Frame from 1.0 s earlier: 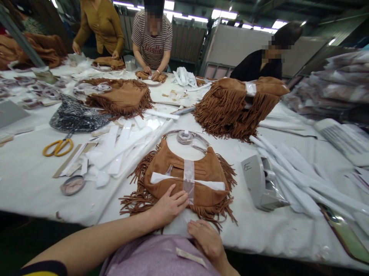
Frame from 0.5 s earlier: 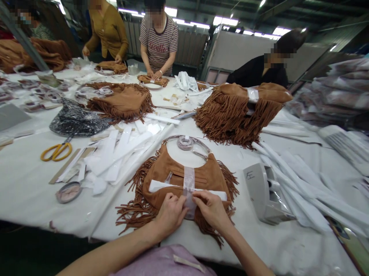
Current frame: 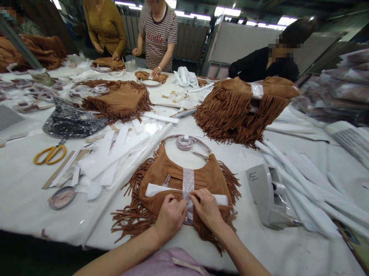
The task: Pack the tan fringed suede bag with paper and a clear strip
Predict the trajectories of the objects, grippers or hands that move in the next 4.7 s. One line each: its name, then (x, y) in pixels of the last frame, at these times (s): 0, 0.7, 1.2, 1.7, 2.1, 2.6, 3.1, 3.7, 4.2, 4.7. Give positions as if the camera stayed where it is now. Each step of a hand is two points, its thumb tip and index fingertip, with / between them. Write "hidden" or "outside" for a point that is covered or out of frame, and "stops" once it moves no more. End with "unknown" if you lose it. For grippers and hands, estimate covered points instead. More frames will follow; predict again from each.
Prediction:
piece of clear tape: hidden hidden hidden hidden (290, 214) (294, 217) (300, 240) (291, 240) (290, 239) (296, 252)
left hand: (185, 207)/(187, 206) (194, 238)/(192, 204) (195, 242)/(188, 212) (190, 238)/(196, 215) (189, 237)/(195, 215) unknown
right hand: (192, 195)/(191, 197) (191, 192)/(191, 194) (185, 214)/(182, 198) (290, 212)/(281, 207) (296, 209)/(289, 216) (299, 212)/(294, 215) (306, 241)/(299, 242) (294, 238)/(290, 237) (297, 240)/(292, 241) (288, 241)/(287, 243)

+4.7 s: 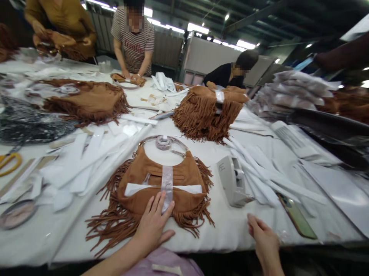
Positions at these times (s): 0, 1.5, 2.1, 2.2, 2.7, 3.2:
piece of clear tape: (248, 216) (161, 189) (161, 184) hidden hidden hidden
right hand: (242, 209)/(243, 212) (165, 190)/(165, 189) (167, 180)/(161, 186) (167, 177)/(162, 183) (172, 155)/(173, 156) (170, 150)/(167, 151)

